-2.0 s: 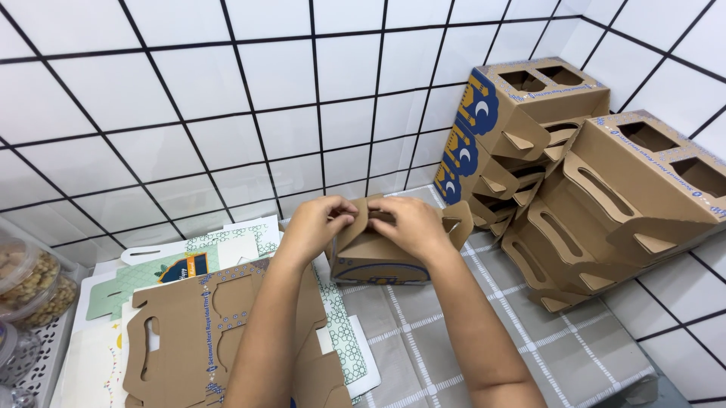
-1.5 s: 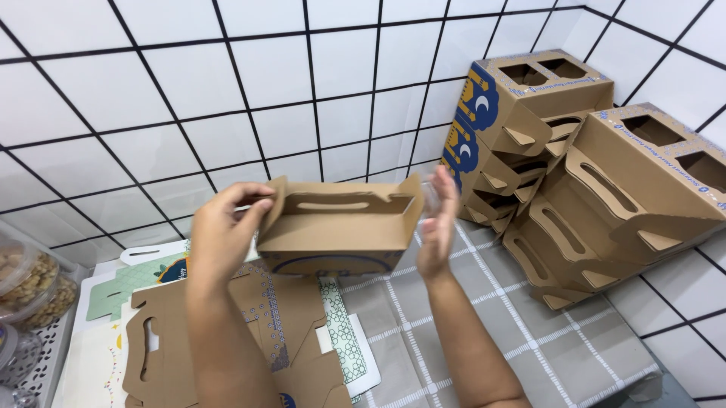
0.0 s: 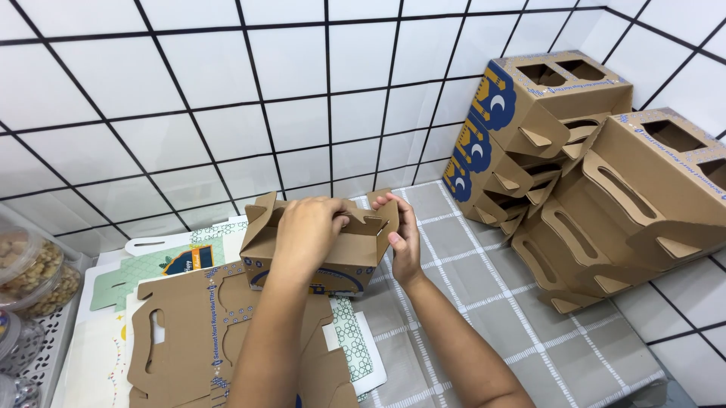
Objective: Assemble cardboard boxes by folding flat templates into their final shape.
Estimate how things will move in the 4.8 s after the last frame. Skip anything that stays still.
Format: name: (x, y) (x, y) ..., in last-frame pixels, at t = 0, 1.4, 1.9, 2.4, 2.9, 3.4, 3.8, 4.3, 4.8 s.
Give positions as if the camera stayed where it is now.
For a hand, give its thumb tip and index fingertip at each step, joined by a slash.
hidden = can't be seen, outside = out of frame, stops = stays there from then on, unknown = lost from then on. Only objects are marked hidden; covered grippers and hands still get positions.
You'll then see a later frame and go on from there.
brown cardboard gable box: (318, 252) (319, 252) (333, 233) (358, 229) (370, 230) (424, 233) (420, 235) (414, 231) (413, 207)
left hand: (341, 219)/(344, 212) (345, 223)/(349, 216) (361, 207)/(362, 199) (386, 210)/(388, 201) (397, 217)/(400, 206) (349, 190)/(342, 160) (362, 204)/(361, 176) (381, 226)/(365, 184) (377, 227)/(369, 201)
right hand: (390, 235)/(387, 195) (357, 242)/(364, 198) (374, 232)/(385, 192) (400, 236)/(411, 207) (418, 211)/(420, 212) (475, 207)/(475, 206) (458, 208)/(461, 203) (451, 217)/(458, 199) (454, 212)/(455, 193)

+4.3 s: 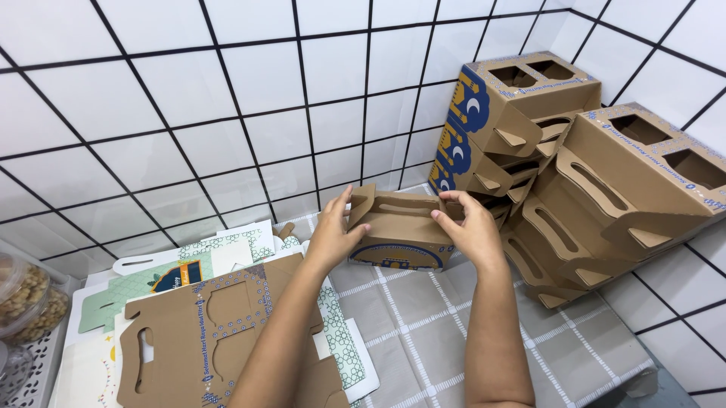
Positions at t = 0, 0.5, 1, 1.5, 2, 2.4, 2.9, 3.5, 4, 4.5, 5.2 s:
brown cardboard gable box: (399, 230) (397, 207) (391, 209) (388, 223) (393, 235) (395, 234) (413, 214) (416, 208) (414, 202) stops
left hand: (367, 227)/(350, 188) (363, 229)/(355, 203) (357, 241)/(353, 216) (365, 277)/(368, 244) (369, 283)/(372, 262) (376, 282)/(376, 265) (361, 264)/(392, 235) (356, 255)/(347, 235) (356, 256)/(342, 233) (320, 220)/(307, 205) (298, 215)/(289, 210)
right hand: (434, 215)/(440, 198) (437, 210)/(436, 191) (432, 212)/(432, 192) (440, 241)/(436, 226) (438, 247)/(443, 234) (439, 242)/(444, 230) (444, 234)/(457, 227) (403, 239)/(422, 222) (399, 212)/(432, 213) (378, 220)/(395, 197) (371, 222)/(384, 194)

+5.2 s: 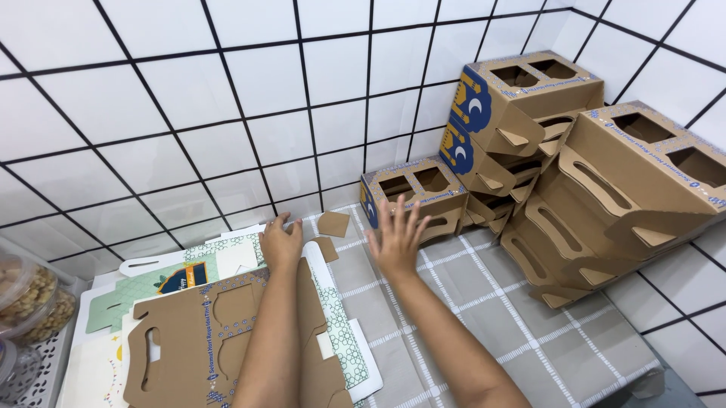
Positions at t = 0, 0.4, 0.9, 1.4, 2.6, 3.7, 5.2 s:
brown printed cardboard box template: (233, 345) (233, 345) (233, 345) (233, 345) (235, 381) (268, 318) (262, 316)
left hand: (297, 221)/(288, 215) (297, 218)/(291, 214) (284, 212)/(284, 208) (258, 255)/(248, 249) (211, 289)/(166, 280) (258, 239)/(241, 234) (271, 254)/(251, 230)
right hand: (369, 228)/(382, 200) (307, 304)/(305, 262) (305, 299)/(302, 261) (301, 297)/(302, 258) (306, 295)/(317, 290) (339, 249)/(339, 253) (351, 242)/(345, 229)

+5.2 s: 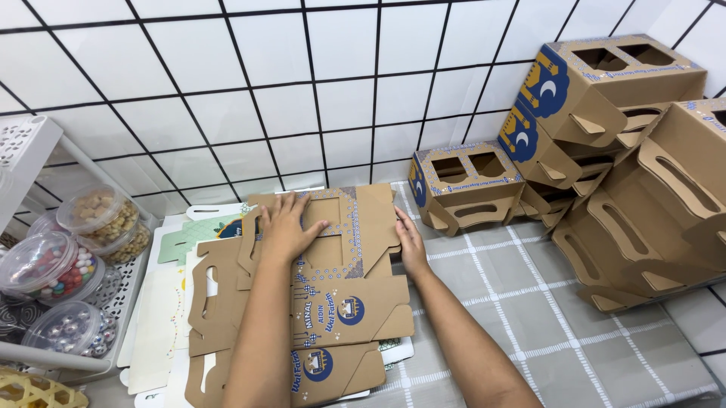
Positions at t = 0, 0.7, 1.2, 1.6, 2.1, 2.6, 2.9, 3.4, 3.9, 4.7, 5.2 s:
brown printed cardboard box template: (327, 270) (326, 269) (326, 269) (327, 269) (326, 267) (320, 258) (322, 259) (347, 258) (348, 265) (354, 245) (356, 235)
left hand: (326, 219)/(309, 195) (334, 217)/(312, 195) (330, 214)/(312, 194) (320, 206)/(314, 193) (308, 195)/(305, 187) (327, 240)/(296, 206) (324, 242)/(308, 213) (334, 236)/(317, 219) (333, 244)/(306, 199) (326, 218)/(308, 190) (339, 206)/(334, 190)
right hand: (402, 220)/(397, 206) (391, 227)/(392, 208) (357, 276)/(361, 239) (337, 350)/(322, 283) (333, 346)/(319, 280) (382, 294)/(379, 250) (384, 297)/(393, 236) (426, 245)/(431, 204) (420, 264)/(423, 219) (421, 227)/(443, 176) (404, 258)/(473, 177)

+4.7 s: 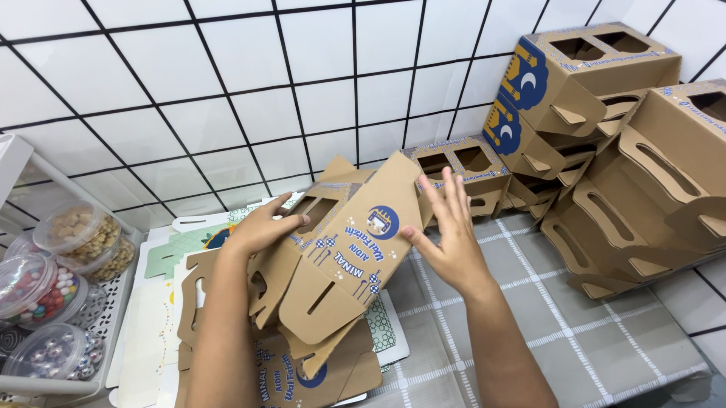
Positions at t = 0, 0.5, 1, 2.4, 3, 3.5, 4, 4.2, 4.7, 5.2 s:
brown printed cardboard box template: (335, 249) (335, 240) (341, 237) (358, 284) (370, 240) (347, 235) (347, 230) (351, 230) (346, 229) (342, 229)
left hand: (306, 224)/(289, 195) (317, 211)/(313, 194) (323, 213)/(323, 192) (350, 262)/(349, 239) (343, 294)/(352, 261) (301, 257)/(309, 222) (292, 240)/(284, 203) (335, 288)/(287, 203) (298, 241)/(268, 200) (294, 240)/(301, 238)
right hand: (400, 227)/(421, 175) (383, 261)/(449, 175) (376, 262)/(451, 177) (413, 242)/(421, 199) (427, 228)/(442, 195) (394, 238)/(406, 211) (408, 248)/(400, 212) (401, 238)/(400, 201) (406, 238)/(410, 196) (404, 255)/(411, 196)

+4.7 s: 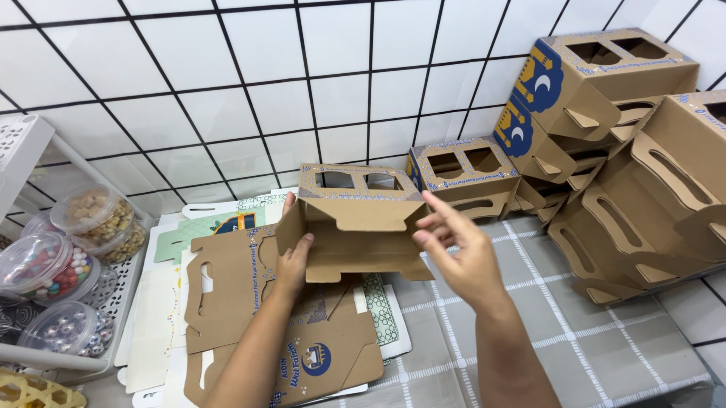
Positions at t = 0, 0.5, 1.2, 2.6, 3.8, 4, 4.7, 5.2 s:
brown printed cardboard box template: (357, 224) (353, 224) (356, 222) (361, 221) (361, 217) (361, 218) (359, 208) (358, 207)
left hand: (309, 234)/(281, 192) (304, 233)/(311, 232) (319, 260)/(286, 192) (327, 240)/(296, 197) (297, 237)/(299, 225) (298, 236)/(304, 227) (299, 238)/(301, 225) (300, 238)/(300, 221)
right hand: (418, 236)/(424, 194) (416, 253)/(425, 194) (410, 220)/(415, 176) (402, 223)/(416, 190) (409, 283)/(415, 218) (407, 300)/(413, 216) (413, 247)/(419, 207) (412, 241)/(417, 203)

